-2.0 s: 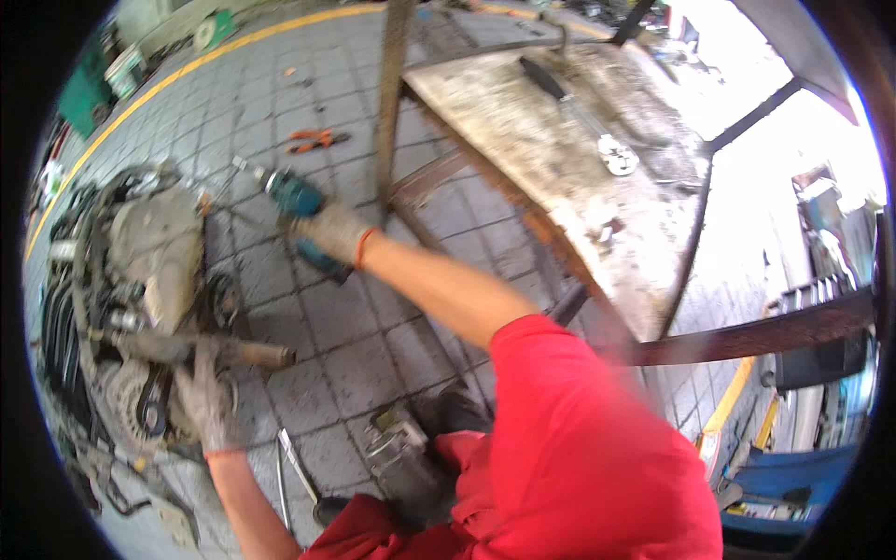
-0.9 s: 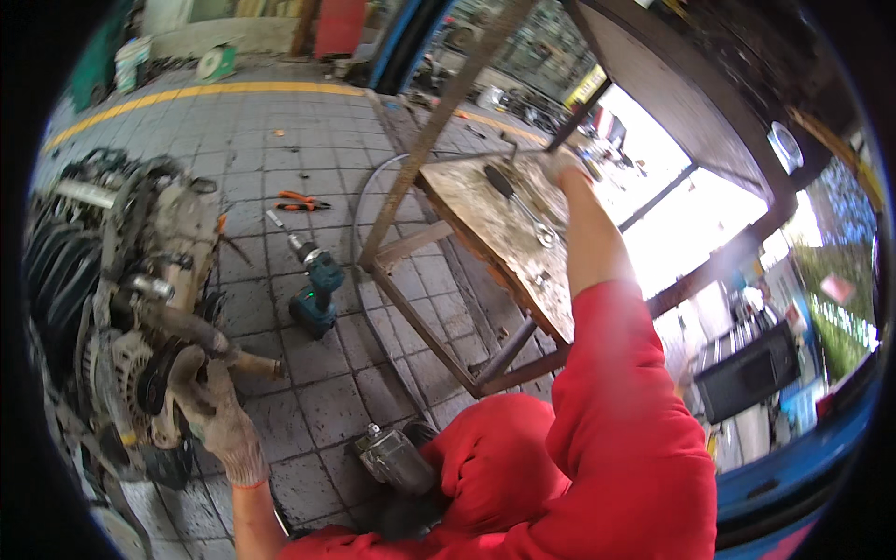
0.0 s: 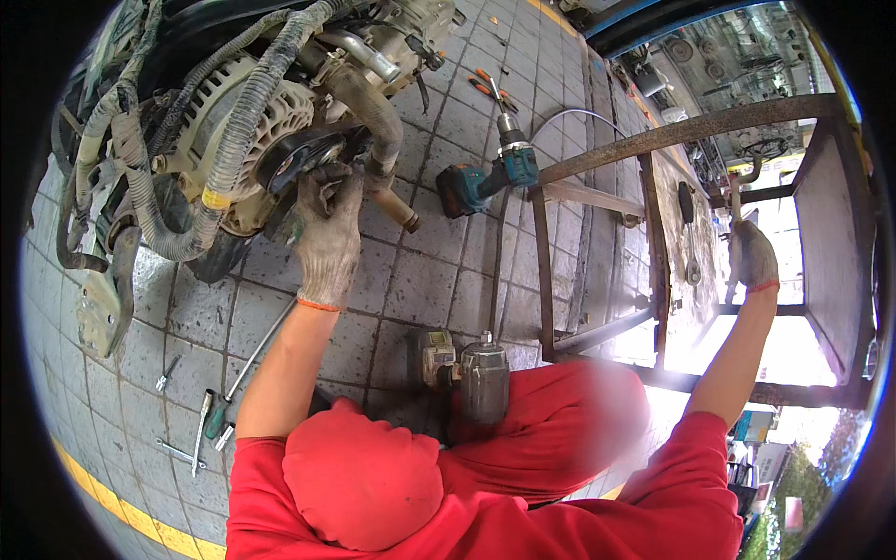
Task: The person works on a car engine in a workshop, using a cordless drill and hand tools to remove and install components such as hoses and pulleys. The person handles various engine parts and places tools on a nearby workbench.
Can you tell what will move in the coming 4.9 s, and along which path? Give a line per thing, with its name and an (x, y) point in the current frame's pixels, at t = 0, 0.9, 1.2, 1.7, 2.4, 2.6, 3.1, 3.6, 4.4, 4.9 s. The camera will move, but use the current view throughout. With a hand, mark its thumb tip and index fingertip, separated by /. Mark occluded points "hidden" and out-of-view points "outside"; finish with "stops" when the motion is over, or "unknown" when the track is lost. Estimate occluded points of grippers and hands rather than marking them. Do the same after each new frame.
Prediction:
rubber hose with clamp and metal pipe: (736, 190) (431, 156) (420, 89) (379, 145) (392, 126) (410, 129) (448, 151) (463, 139) (455, 140) (453, 150)
left hand: (356, 186)/(344, 176) (309, 251)/(302, 231) (350, 232)/(335, 211) (348, 190)/(345, 176) (403, 124)/(423, 89) (396, 124)/(421, 91) (441, 155)/(465, 114) (454, 156)/(472, 107) (470, 140)/(455, 111) (436, 149)/(429, 118)
right hand: (741, 225)/(737, 232) (461, 123)/(461, 112) (421, 145)/(438, 113) (398, 178)/(402, 148) (383, 164)/(385, 142) (412, 160)/(414, 131) (483, 172)/(473, 111) (490, 170)/(510, 99) (476, 160)/(497, 96) (470, 158)/(487, 102)

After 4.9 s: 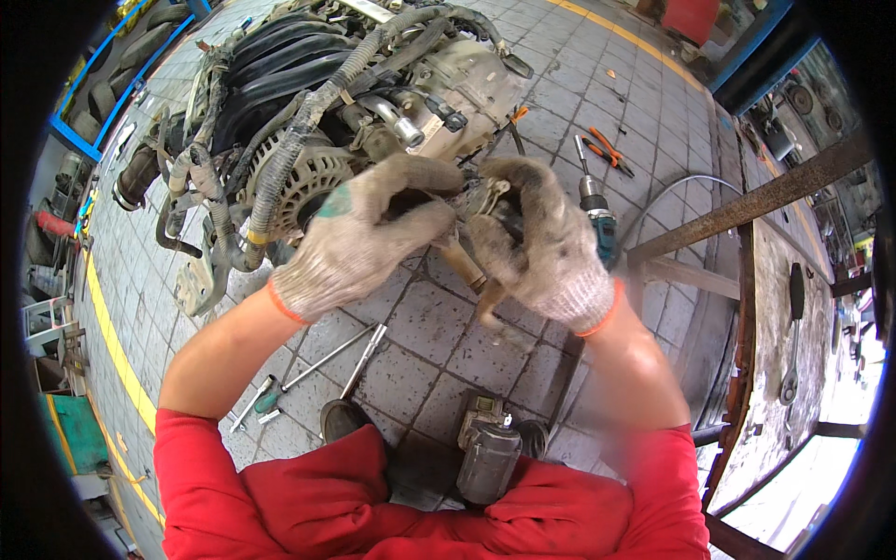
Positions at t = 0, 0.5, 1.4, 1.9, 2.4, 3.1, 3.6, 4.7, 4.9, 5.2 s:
rubber hose with clamp and metal pipe: (490, 213) (462, 172) (463, 163) (463, 156) (462, 156) (470, 166) (471, 156) (462, 162) (466, 160) (456, 153)
left hand: (437, 212)/(444, 179) (258, 146)/(248, 115) (269, 157)/(270, 128) (275, 164)/(279, 135) (271, 171)/(284, 144) (266, 175)/(283, 149) (267, 172)/(283, 147) (266, 176)/(283, 149) (265, 169)/(276, 145) (368, 148)/(378, 115)
right hand: (481, 223)/(497, 159) (445, 161)/(459, 117) (451, 168)/(460, 121) (455, 172)/(445, 140) (457, 154)/(462, 123) (477, 158)/(474, 136) (473, 152)/(473, 137) (451, 170)/(457, 125) (452, 167)/(461, 116) (435, 176)/(432, 143)

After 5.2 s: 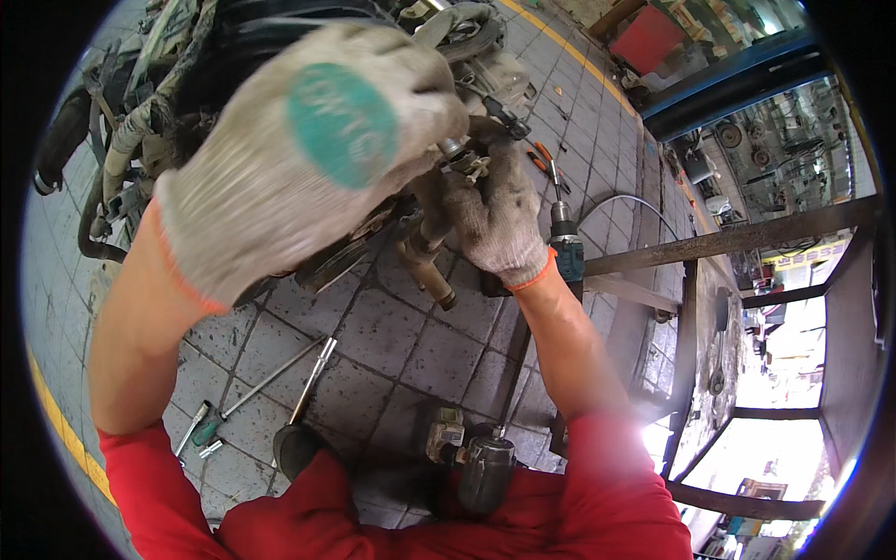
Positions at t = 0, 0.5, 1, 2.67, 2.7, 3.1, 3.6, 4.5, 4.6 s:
rubber hose with clamp and metal pipe: (469, 168) (449, 164) (460, 171) (473, 176) (476, 177) (474, 167) (445, 144) (449, 165) (449, 174)
left hand: (412, 153)/(439, 118) (419, 144)/(450, 124) (432, 140)/(452, 130) (351, 204)/(355, 90) (347, 202)/(356, 91) (349, 189)/(364, 94) (249, 11)/outside outside outside
right hand: (440, 188)/(444, 152) (423, 183)/(443, 136) (450, 175)/(462, 130) (445, 166)/(454, 150) (445, 164)/(453, 148) (440, 164)/(445, 140) (443, 134)/(450, 121) (436, 170)/(425, 139) (432, 174)/(426, 145)

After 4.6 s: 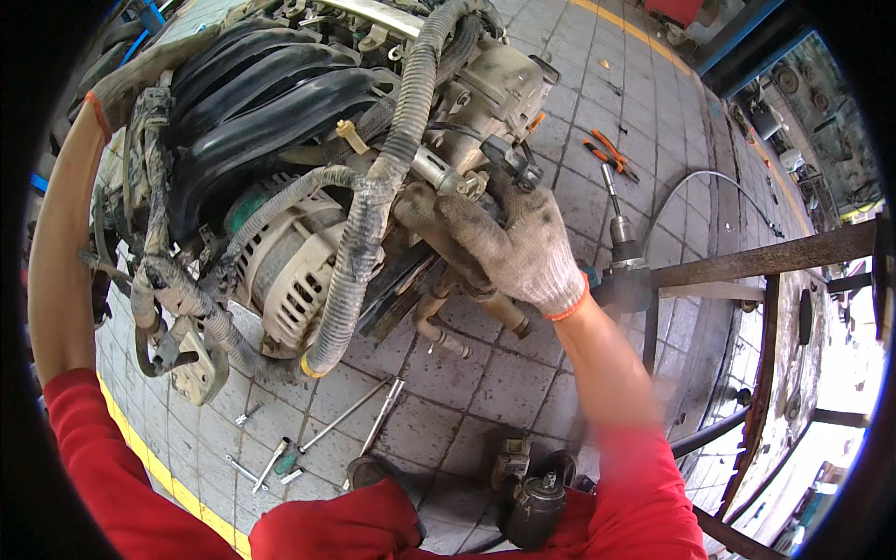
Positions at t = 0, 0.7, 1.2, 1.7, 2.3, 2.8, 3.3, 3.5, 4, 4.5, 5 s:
rubber hose with clamp and metal pipe: (490, 204) (453, 209) (476, 195) (490, 219) stops
left hand: (175, 42)/(178, 30) (168, 59)/(171, 47) (158, 61)/(158, 45) (454, 408)/(460, 386) (459, 400)/(451, 379) (404, 396)/(389, 374) (381, 386)/(386, 367) (375, 378)/(381, 365) (362, 379)/(358, 365) (289, 472)/(283, 471) (339, 476)/(333, 471)
right hand: (456, 228)/(439, 200) (399, 228)/(440, 197) (447, 230)/(438, 182) (580, 214)/(576, 162) (699, 216)/(687, 194) (667, 213)/(664, 178) (595, 244)/(594, 207) (612, 246)/(613, 216) (653, 256)/(642, 226) (642, 225)/(629, 192) (615, 230)/(609, 197)

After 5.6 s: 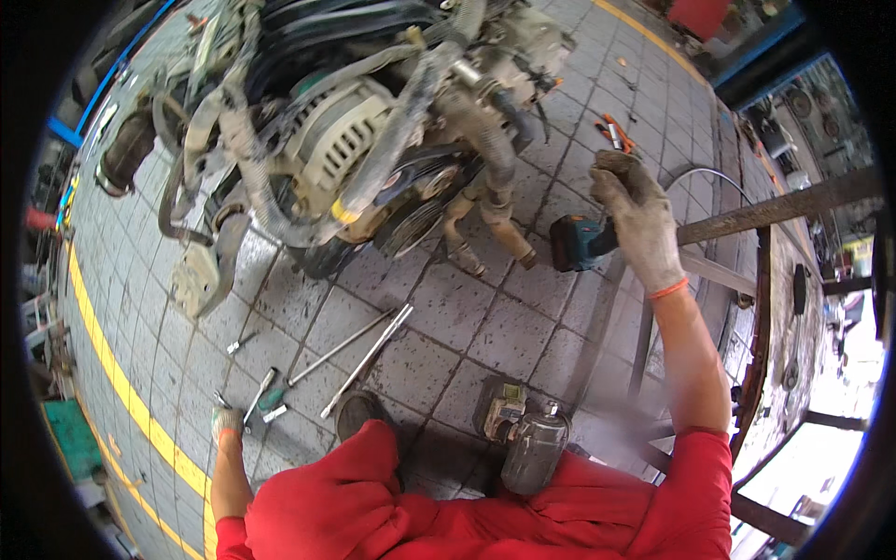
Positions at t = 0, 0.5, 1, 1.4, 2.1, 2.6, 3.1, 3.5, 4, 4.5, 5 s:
rubber hose with clamp and metal pipe: (519, 126) (519, 126) (519, 126) (519, 126) (519, 126) (519, 126) (537, 161) (525, 152) (508, 140) (528, 139) (508, 131)
left hand: (235, 415)/(228, 413) (226, 383)/(214, 377) (471, 273)/(479, 206) (518, 151)/(488, 110) (451, 167)/(460, 111) (437, 248)/(428, 214) (491, 233)/(499, 230) (502, 208)/(486, 182) (483, 209)/(470, 186) (484, 218)/(479, 189) (449, 73)/(494, 58)
right hand: (604, 178)/(598, 163) (538, 118)/(521, 82) (508, 86)/(495, 70) (494, 78)/(501, 64) (492, 50)/(495, 36) (471, 50)/(473, 49) (490, 53)/(482, 48) (502, 55)/(489, 36) (495, 87)/(473, 61) (489, 81)/(477, 56) (494, 82)/(479, 69)

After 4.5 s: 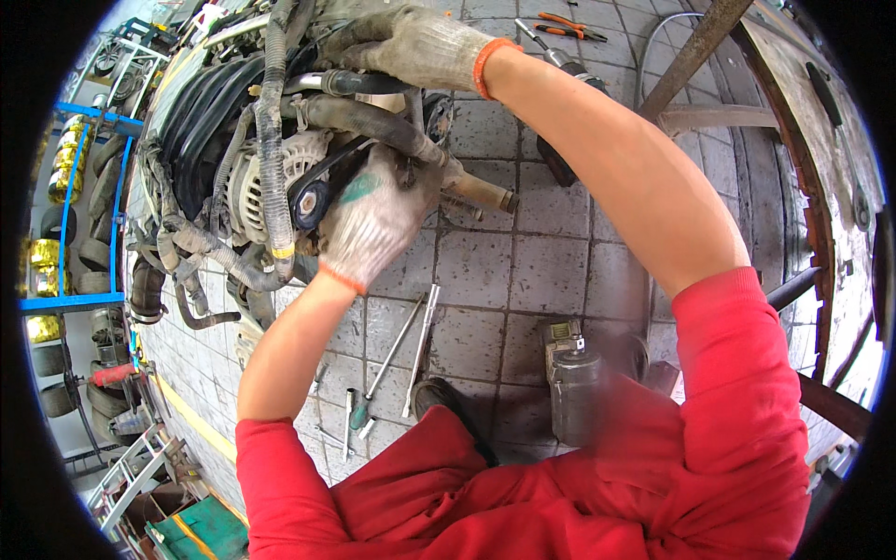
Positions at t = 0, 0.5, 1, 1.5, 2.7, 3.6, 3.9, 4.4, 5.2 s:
rubber hose with clamp and metal pipe: (407, 92) (397, 95) (394, 110) (452, 108) hidden hidden hidden (404, 91) (404, 91)
left hand: (426, 181)/(409, 158) (300, 98)/(323, 58) (301, 79)/(334, 56) (306, 86)/(322, 57) (310, 120)/(317, 86) (365, 85)/(368, 77) (342, 89)/(357, 53) (307, 86)/(333, 55) (312, 89)/(313, 41)
right hand: (351, 70)/(330, 58) (342, 73)/(334, 68) (326, 103)/(317, 83) (337, 116)/(361, 98) (354, 124)/(336, 100) (422, 102)/(427, 97) (432, 88)/(431, 83) (377, 104)/(346, 104) (366, 65)/(342, 66)

